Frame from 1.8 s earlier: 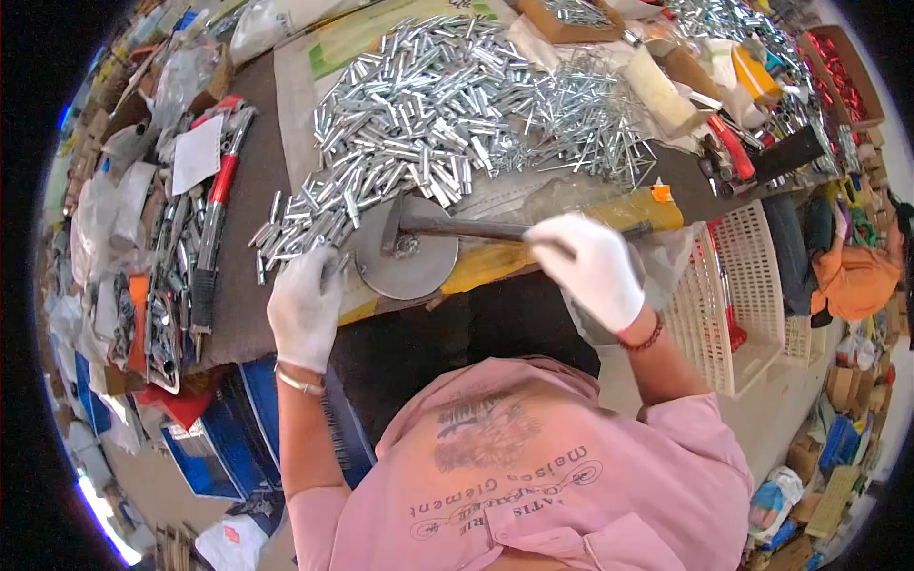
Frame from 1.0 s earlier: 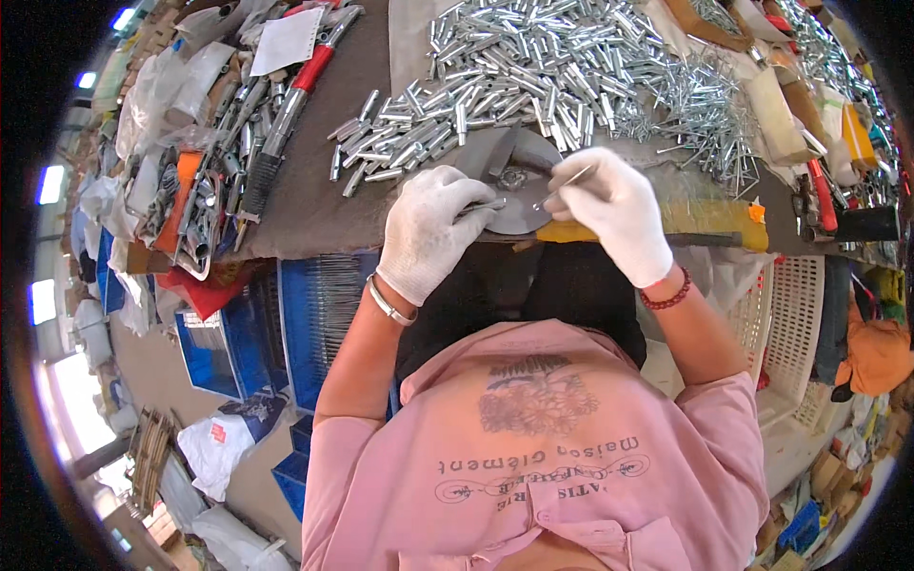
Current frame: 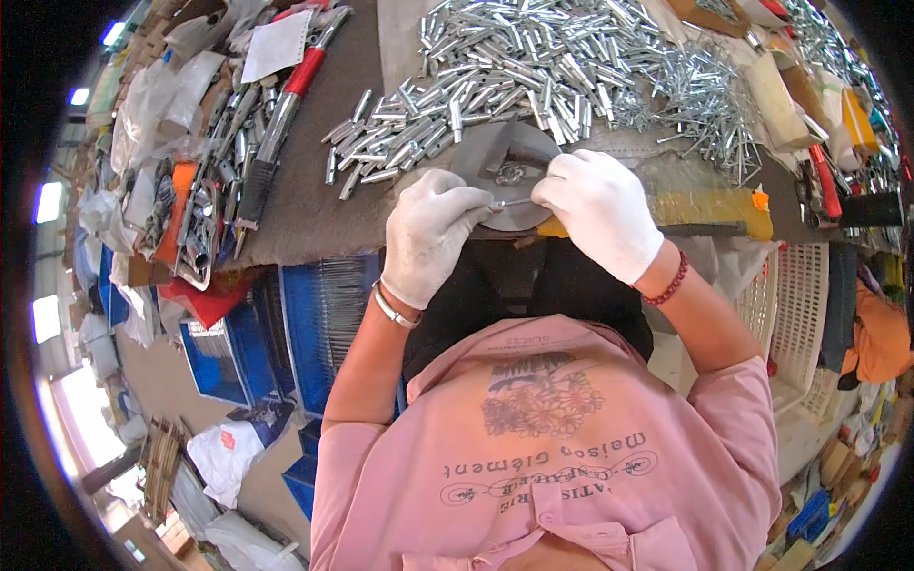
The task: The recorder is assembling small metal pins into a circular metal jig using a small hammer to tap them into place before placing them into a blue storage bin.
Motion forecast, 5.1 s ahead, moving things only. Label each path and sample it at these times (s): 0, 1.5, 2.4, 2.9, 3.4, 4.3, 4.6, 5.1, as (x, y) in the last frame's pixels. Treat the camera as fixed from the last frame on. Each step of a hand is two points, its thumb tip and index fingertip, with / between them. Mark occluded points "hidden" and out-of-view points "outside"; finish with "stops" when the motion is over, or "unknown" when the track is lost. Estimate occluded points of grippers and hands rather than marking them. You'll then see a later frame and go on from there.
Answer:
small dark-handled hammer: (534, 156) (534, 156) (534, 156) (556, 190) (539, 163) stops
silver cylindrical metal socket: (490, 207) (491, 208) (491, 206) (493, 207) (492, 211) (452, 228) (352, 285) hidden
thin silver metal rod: (520, 203) (539, 201) (510, 205) (529, 203) (535, 205) (480, 270) (395, 311) hidden
left hand: (481, 217)/(482, 208) (481, 217)/(484, 207) (487, 219)/(485, 212) (483, 217)/(482, 208) (481, 218)/(481, 207) (465, 252)/(431, 214) (367, 299)/(348, 286) (348, 367)/(338, 371)
right hand: (551, 201)/(546, 202) (637, 137)/(638, 136) (535, 196)/(518, 179) (584, 228)/(546, 198) (564, 204)/(557, 182) (495, 300)/(487, 283) (535, 228)/(518, 184) (546, 191)/(531, 164)

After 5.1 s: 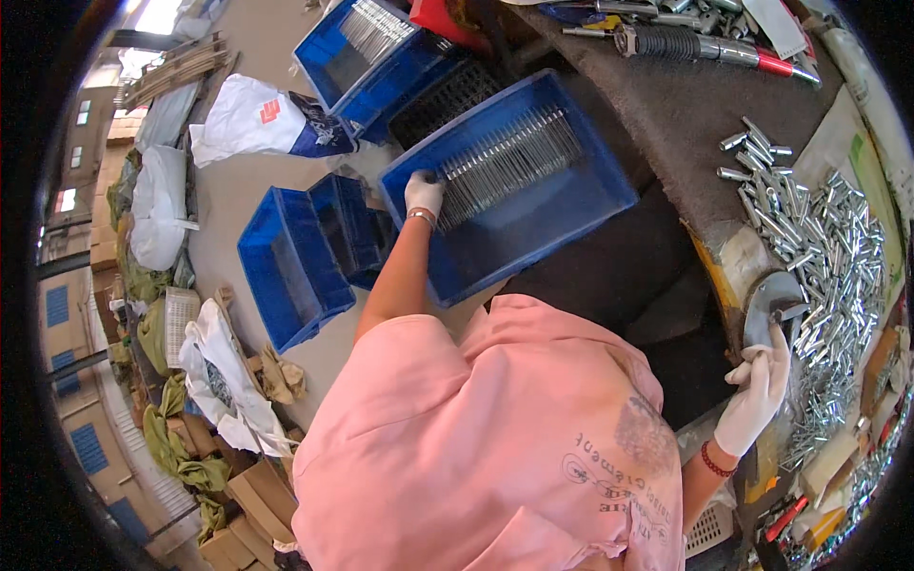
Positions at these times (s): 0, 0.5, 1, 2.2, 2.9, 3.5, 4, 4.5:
left hand: (442, 184)/(429, 175) (479, 122)/(472, 115) (718, 194)/(727, 185) (738, 307)/(744, 301) (732, 310)/(742, 310) (736, 313)/(747, 313) (730, 312)/(741, 312) (735, 314)/(748, 318)
right hand: (765, 353)/(772, 325) (746, 353)/(754, 326) (737, 401)/(747, 389) (755, 357)/(757, 355) (749, 348)/(749, 341) (788, 405)/(789, 405) (778, 369)/(782, 363) (759, 336)/(780, 304)

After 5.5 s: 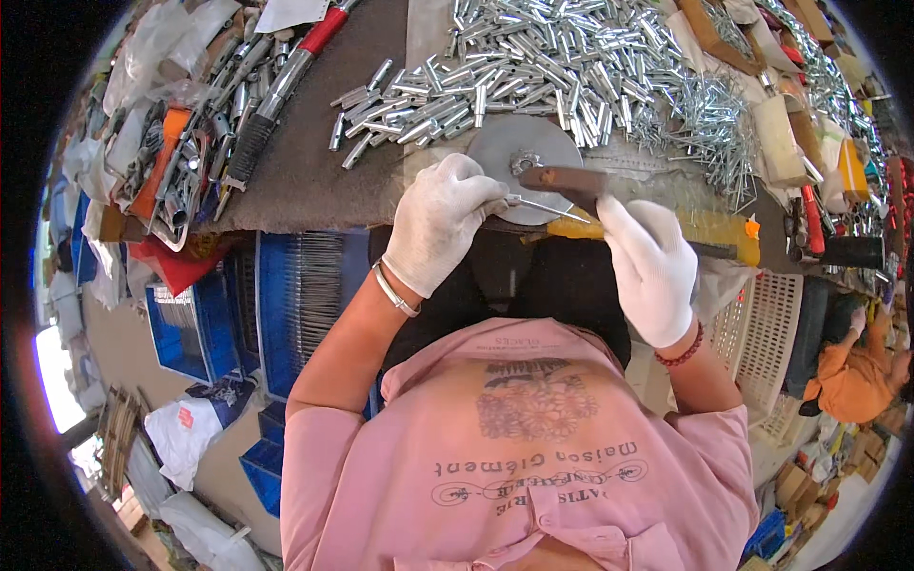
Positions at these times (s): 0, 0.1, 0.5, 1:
small dark-handled hammer: (583, 190) (555, 213) (558, 165) (558, 165)
thin silver metal rod: (554, 211) (539, 215) (545, 206) (523, 250)
left hand: (496, 205)/(497, 197) (495, 205)/(497, 198) (489, 210)/(493, 199) (483, 233)/(480, 188)
right hand: (608, 235)/(587, 202) (604, 244)/(571, 215) (578, 203)/(573, 175) (530, 286)/(524, 264)

